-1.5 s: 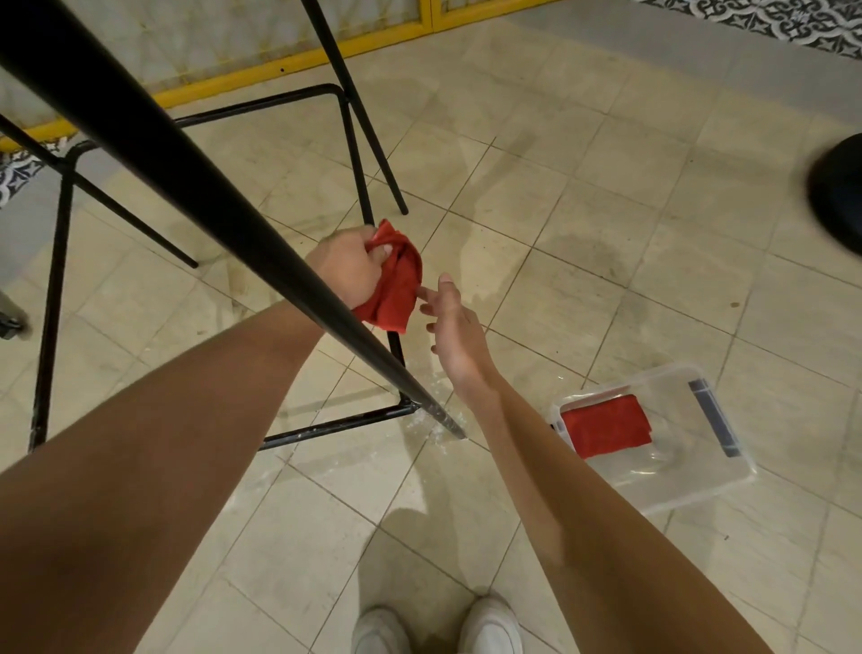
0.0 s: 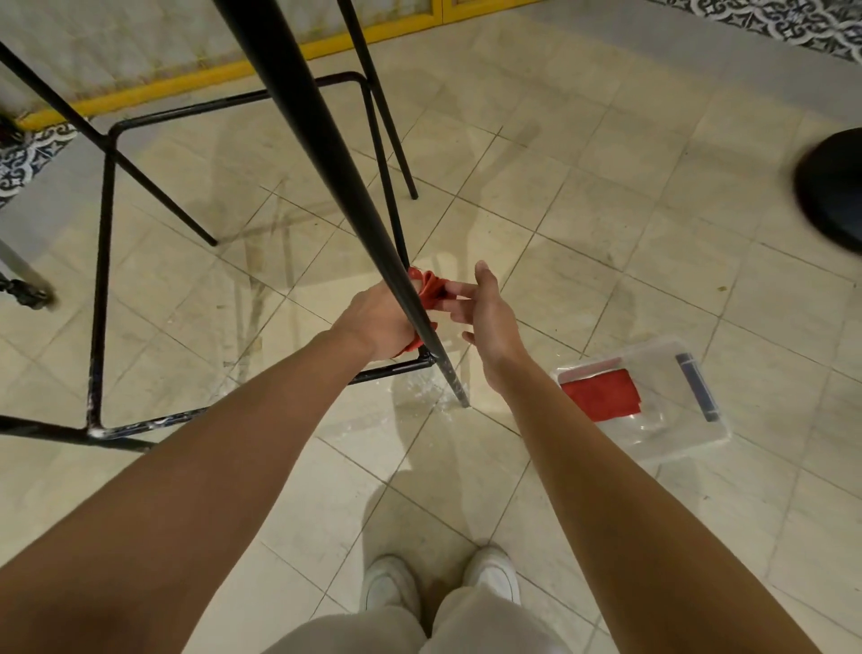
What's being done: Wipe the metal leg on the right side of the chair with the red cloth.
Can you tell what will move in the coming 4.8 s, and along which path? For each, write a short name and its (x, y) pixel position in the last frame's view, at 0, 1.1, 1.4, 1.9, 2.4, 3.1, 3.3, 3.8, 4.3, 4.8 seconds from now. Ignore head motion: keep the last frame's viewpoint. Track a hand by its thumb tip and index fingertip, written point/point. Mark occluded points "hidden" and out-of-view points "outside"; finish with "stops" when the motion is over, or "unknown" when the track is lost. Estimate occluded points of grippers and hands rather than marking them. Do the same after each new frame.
red cloth: (426, 291) (438, 394) (463, 423) (432, 392) (429, 385) (458, 349) (421, 324) (416, 313) (454, 344) (444, 382)
left hand: (440, 310)/(427, 309) (428, 405)/(424, 383) (463, 425)/(465, 381) (399, 375)/(391, 323) (397, 374)/(409, 319) (379, 349)/(388, 299) (369, 342)/(374, 296) (379, 340)/(383, 297) (387, 344)/(390, 304) (411, 352)/(428, 320)
right hand: (485, 266)/(442, 288) (485, 336)/(451, 350) (454, 392)/(453, 385) (433, 371)/(457, 353) (428, 354)/(448, 361) (438, 326)/(433, 324) (410, 321)/(412, 320) (414, 310)/(414, 301) (436, 327)/(432, 327) (450, 353)/(446, 347)

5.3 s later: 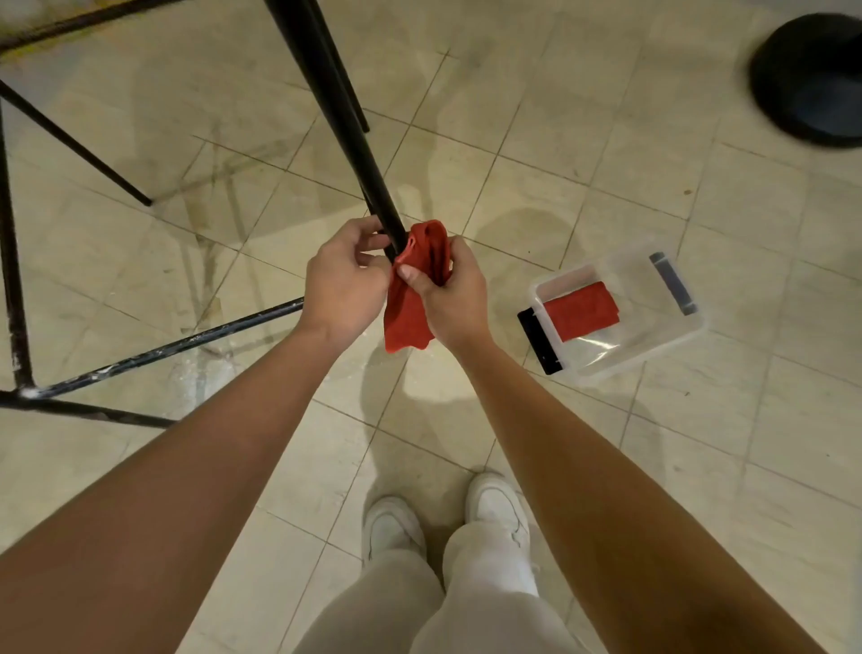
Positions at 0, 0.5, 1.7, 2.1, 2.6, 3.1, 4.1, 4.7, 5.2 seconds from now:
red cloth: (415, 286) (422, 304) (438, 297) (435, 301) (411, 358) (432, 332) (425, 317) (433, 335) (434, 340)
left hand: (376, 256)/(389, 217) (402, 262)/(393, 230) (400, 313)/(397, 292) (400, 299)/(393, 280) (392, 336)/(383, 321) (413, 290)/(410, 286) (395, 312)/(403, 296) (414, 309)/(418, 292) (416, 316)/(422, 300)
right hand: (399, 265)/(422, 256) (425, 283)/(427, 277) (418, 269)/(393, 268) (423, 277)/(405, 275) (430, 330)/(423, 345) (457, 298)/(432, 301) (434, 293)/(443, 269) (447, 308)/(444, 298) (448, 323)/(448, 307)

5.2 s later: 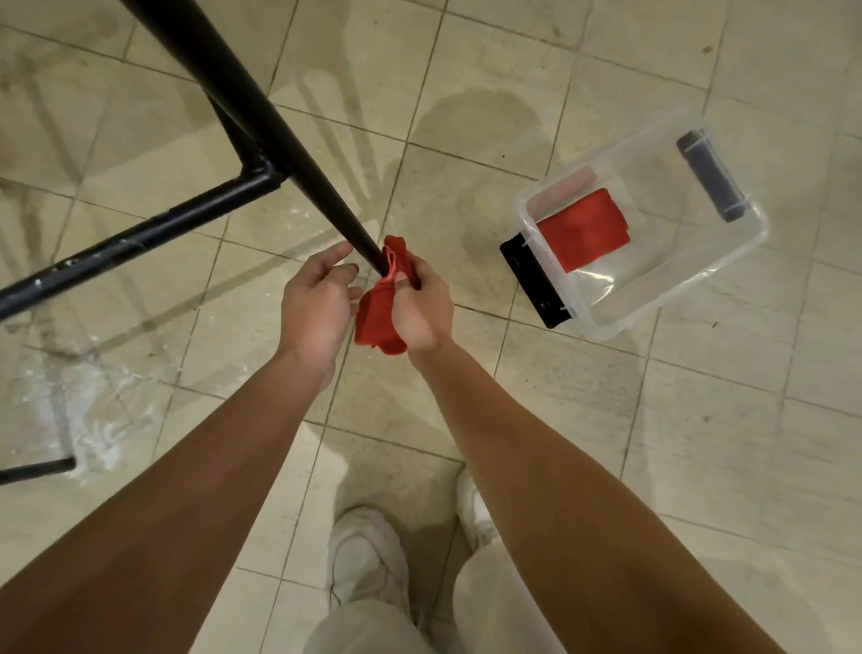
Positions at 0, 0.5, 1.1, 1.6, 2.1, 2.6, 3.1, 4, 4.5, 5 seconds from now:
red cloth: (384, 299) (395, 313) (401, 276) (402, 303) (346, 307) (412, 321) (405, 321) (395, 299) (387, 277) (356, 334)
left hand: (348, 267)/(354, 241) (356, 270)/(358, 248) (349, 271)/(359, 255) (380, 272)/(380, 266) (313, 274)/(307, 261) (379, 292)/(386, 285) (375, 289)/(387, 279) (346, 265)/(349, 244) (327, 245)/(322, 229) (297, 269)/(313, 250)
right hand: (400, 272)/(398, 248) (409, 290)/(410, 266) (374, 248)/(373, 271) (406, 279)/(408, 268) (455, 236)/(415, 259) (452, 224)/(405, 250) (432, 272)/(400, 294) (439, 254)/(413, 281) (430, 230)/(404, 274) (353, 222)/(345, 265)

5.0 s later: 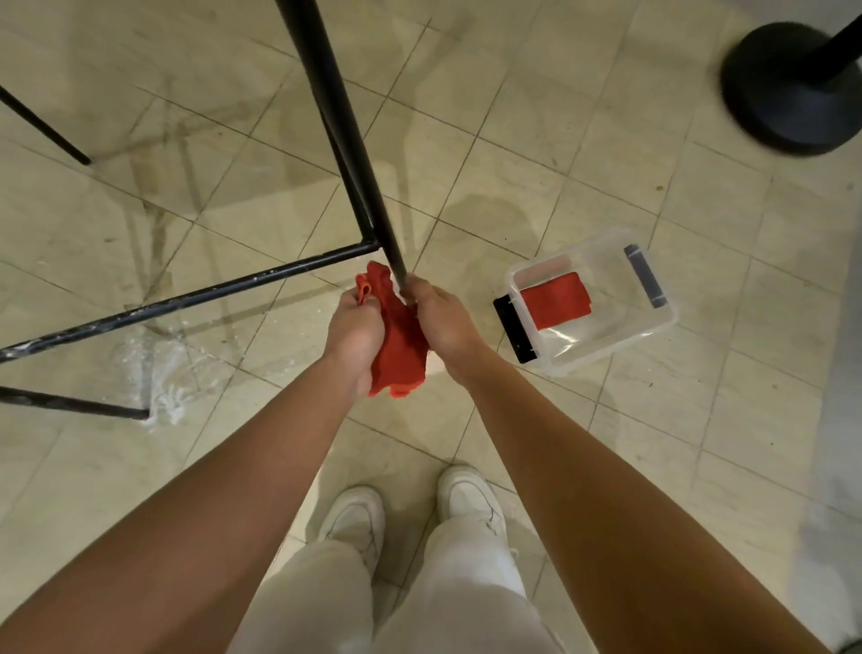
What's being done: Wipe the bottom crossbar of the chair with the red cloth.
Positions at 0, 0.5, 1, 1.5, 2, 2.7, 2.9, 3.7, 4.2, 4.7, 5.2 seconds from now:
red cloth: (396, 337) (332, 290) (281, 259) (312, 254) (260, 279) (304, 261) (247, 293) (286, 275) (205, 301) (179, 319) (169, 319)
left hand: (371, 294)/(380, 285) (283, 292)/(291, 249) (179, 266)/(196, 233) (191, 275)/(201, 238) (173, 274)/(173, 235) (144, 297)/(128, 251) (147, 293)/(136, 248) (165, 289)/(157, 251) (111, 301)/(110, 263) (104, 331)/(81, 275) (82, 339)/(59, 289)
right hand: (408, 273)/(396, 296) (327, 261)/(344, 216) (309, 275)/(291, 235) (343, 283)/(322, 226) (284, 285)/(260, 241) (333, 271)/(316, 223) (279, 307)/(245, 259) (310, 300)/(290, 244) (237, 321)/(213, 281) (202, 325)/(165, 292) (193, 320)/(154, 288)

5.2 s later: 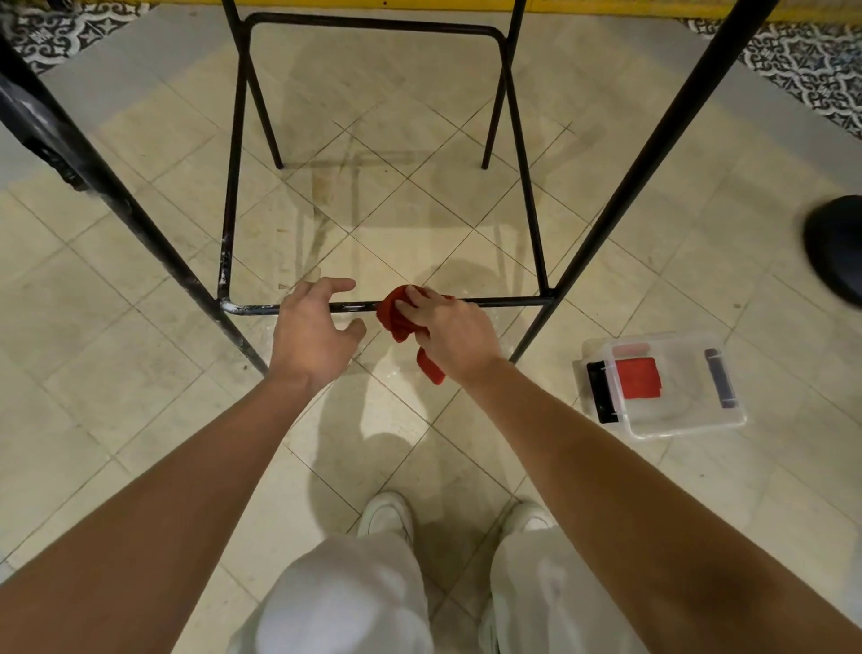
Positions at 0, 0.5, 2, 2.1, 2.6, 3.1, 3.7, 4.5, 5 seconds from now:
red cloth: (400, 316) (415, 305) (392, 300) (388, 299) (345, 304) (351, 300) (345, 304) (302, 311) (285, 302)
left hand: (358, 315)/(350, 277) (348, 315)/(342, 278) (388, 332)/(397, 288) (373, 331)/(388, 285) (321, 342)/(347, 289) (340, 327)/(348, 272) (327, 348)/(344, 285) (279, 359)/(299, 291) (276, 344)/(278, 274)
right hand: (419, 321)/(396, 291) (428, 316)/(418, 289) (414, 275)/(410, 266) (408, 293)/(411, 274) (411, 325)/(414, 290) (400, 320)/(403, 278) (376, 325)/(377, 285) (370, 334)/(371, 290) (374, 336)/(371, 292)

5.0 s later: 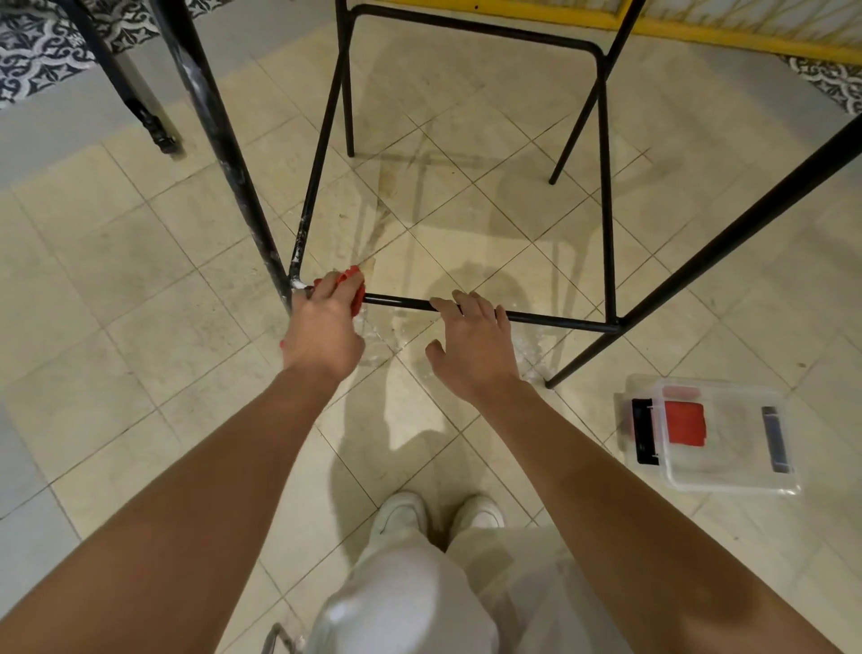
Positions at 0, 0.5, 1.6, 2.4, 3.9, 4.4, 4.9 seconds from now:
red cloth: (352, 289) (381, 295) (345, 295) (330, 291) (307, 239) (297, 258) (305, 264)
left hand: (336, 328)/(349, 260) (363, 327)/(387, 271) (329, 337)/(342, 267) (324, 326)/(323, 263) (254, 261)/(246, 233) (241, 270)/(239, 236) (249, 284)/(246, 251)
right hand: (433, 337)/(436, 292) (414, 320)/(423, 275) (394, 326)/(398, 287) (380, 326)/(385, 287) (313, 241)/(294, 216) (302, 256)/(283, 238) (319, 267)/(294, 247)

